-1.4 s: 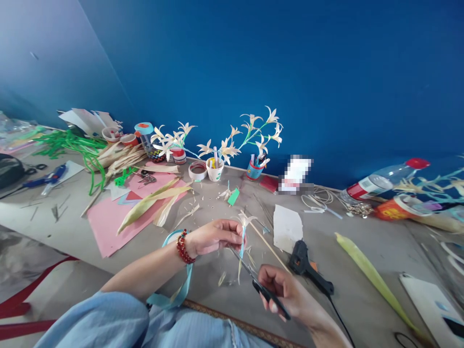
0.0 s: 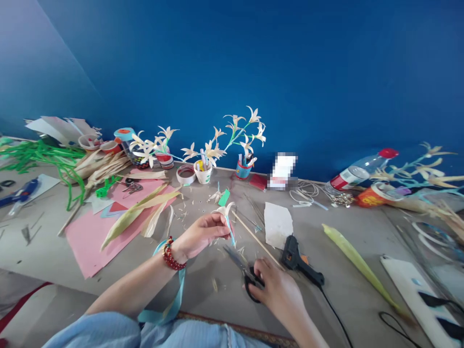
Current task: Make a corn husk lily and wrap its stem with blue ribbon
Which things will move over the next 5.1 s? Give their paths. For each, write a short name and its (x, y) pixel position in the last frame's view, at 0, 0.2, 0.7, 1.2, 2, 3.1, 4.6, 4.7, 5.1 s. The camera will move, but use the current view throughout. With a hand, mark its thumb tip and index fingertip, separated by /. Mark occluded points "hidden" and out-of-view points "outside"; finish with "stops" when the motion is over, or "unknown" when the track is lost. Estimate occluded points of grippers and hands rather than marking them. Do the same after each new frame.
corn husk lily with blue-wrapped stem: (228, 218) (227, 218) (227, 218) (249, 222) (263, 223) (220, 226) (221, 222) (221, 223) (230, 226)
black hot glue gun: (296, 258) (296, 258) (295, 258) (301, 255) (345, 272) (262, 275) (272, 275) (271, 276) (304, 262)
left hand: (230, 230)/(227, 229) (230, 231)/(230, 231) (229, 229)/(229, 230) (254, 233)/(249, 236) (270, 231)/(263, 231) (232, 235)/(229, 234) (233, 232)/(229, 235) (232, 232)/(229, 234) (235, 232)/(234, 235)
right hand: (256, 283)/(256, 279) (257, 286)/(258, 278) (304, 270)/(300, 257) (305, 267)/(304, 254) (329, 274)/(325, 275) (252, 272)/(256, 266) (264, 297)/(256, 264) (263, 296)/(258, 264) (293, 266)/(294, 259)

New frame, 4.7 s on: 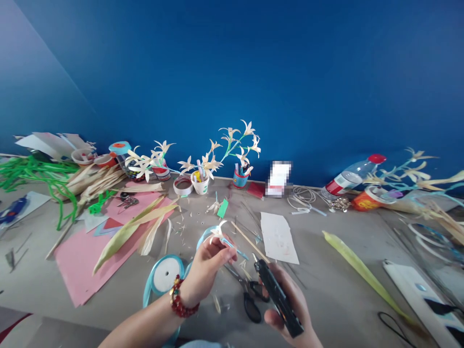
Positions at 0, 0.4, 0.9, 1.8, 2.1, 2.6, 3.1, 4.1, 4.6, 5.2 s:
corn husk lily with blue-wrapped stem: (222, 238) (232, 240) (203, 232) (246, 243) (253, 246) (242, 218) (235, 216) (221, 209) stops
black hot glue gun: (277, 295) (309, 276) (310, 270) (313, 273) (314, 272) (314, 272) (319, 270) (325, 253) (366, 264) (337, 288)
white paper sheet: (279, 237) (279, 237) (279, 237) (279, 237) (279, 237) (279, 237) (279, 237) (278, 248) (278, 255) (255, 289)
left hand: (233, 248)/(231, 250) (237, 248)/(236, 250) (205, 244)/(206, 247) (237, 247)/(242, 249) (246, 247)/(251, 248) (237, 219)/(238, 222) (260, 216)/(261, 217) unknown
right hand: (271, 318)/(262, 281) (299, 280)/(299, 272) (300, 274)/(294, 271) (302, 277)/(297, 271) (302, 277)/(298, 272) (302, 277)/(297, 270) (307, 274)/(302, 267) (315, 255)/(307, 258) (351, 268)/(341, 251) (329, 280)/(311, 260)

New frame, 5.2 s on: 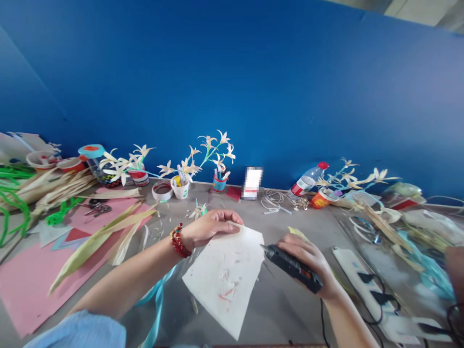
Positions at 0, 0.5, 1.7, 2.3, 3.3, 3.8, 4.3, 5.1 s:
corn husk lily with blue-wrapped stem: (198, 210) (198, 210) (198, 210) (198, 210) (198, 210) (201, 210) (206, 208) (200, 228)
black hot glue gun: (291, 267) (304, 267) (287, 251) (286, 252) (297, 267) (269, 268) (267, 264) (254, 276)
white paper sheet: (227, 277) (223, 280) (241, 246) (247, 251) (262, 235) stops
left hand: (240, 229)/(240, 227) (236, 229)/(234, 228) (225, 251)/(240, 249) (228, 266)/(241, 275) (214, 287)/(217, 288) (206, 218)/(203, 222) (207, 216)/(205, 220) (204, 238)/(201, 241)
right hand: (286, 262)/(274, 247) (294, 264)/(286, 250) (284, 254)/(276, 267) (288, 256)/(280, 271) (285, 271)/(281, 274) (257, 274)/(254, 271) (256, 270)/(251, 268) (242, 284)/(239, 272)

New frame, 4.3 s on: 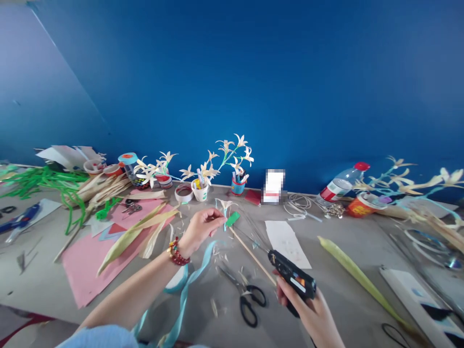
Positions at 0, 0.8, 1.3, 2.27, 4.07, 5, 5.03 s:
corn husk lily with blue-wrapped stem: (225, 211) (215, 230) (204, 227) (202, 229) stops
black hot glue gun: (291, 276) (277, 287) (270, 288) (256, 291) (255, 293) stops
left hand: (226, 218)/(224, 223) (223, 240)/(220, 243) (218, 241)/(218, 241) (219, 246)/(222, 252) (220, 247)/(221, 251) stops
right hand: (279, 281)/(274, 278) (263, 293)/(259, 279) unknown

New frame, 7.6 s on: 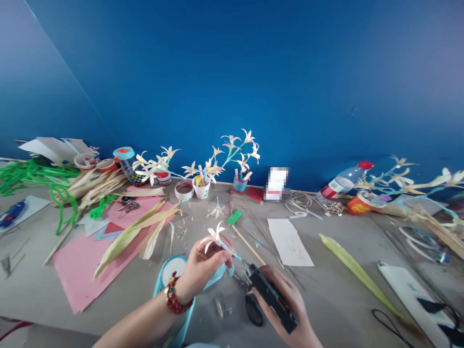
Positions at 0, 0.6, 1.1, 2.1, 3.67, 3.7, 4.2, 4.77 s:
corn husk lily with blue-wrapped stem: (220, 241) (220, 240) (221, 241) (221, 241) (221, 246) (221, 246) (221, 252) (220, 253)
left hand: (229, 251)/(230, 251) (228, 249)/(228, 252) (228, 249)/(229, 251) (229, 250)/(230, 252) (231, 255)/(235, 258) (231, 255)/(235, 258) (231, 257)/(236, 259) (230, 258)/(237, 262)

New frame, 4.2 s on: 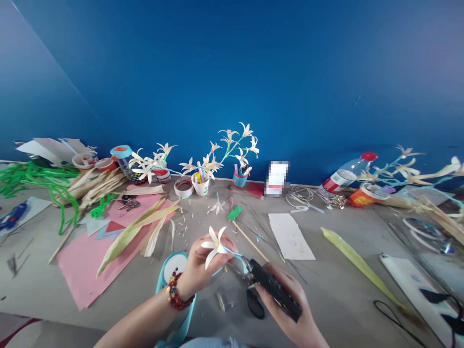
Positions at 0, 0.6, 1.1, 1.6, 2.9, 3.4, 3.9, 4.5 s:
corn husk lily with blue-wrapped stem: (220, 248) (220, 250) (221, 251) (221, 252) (222, 238) stops

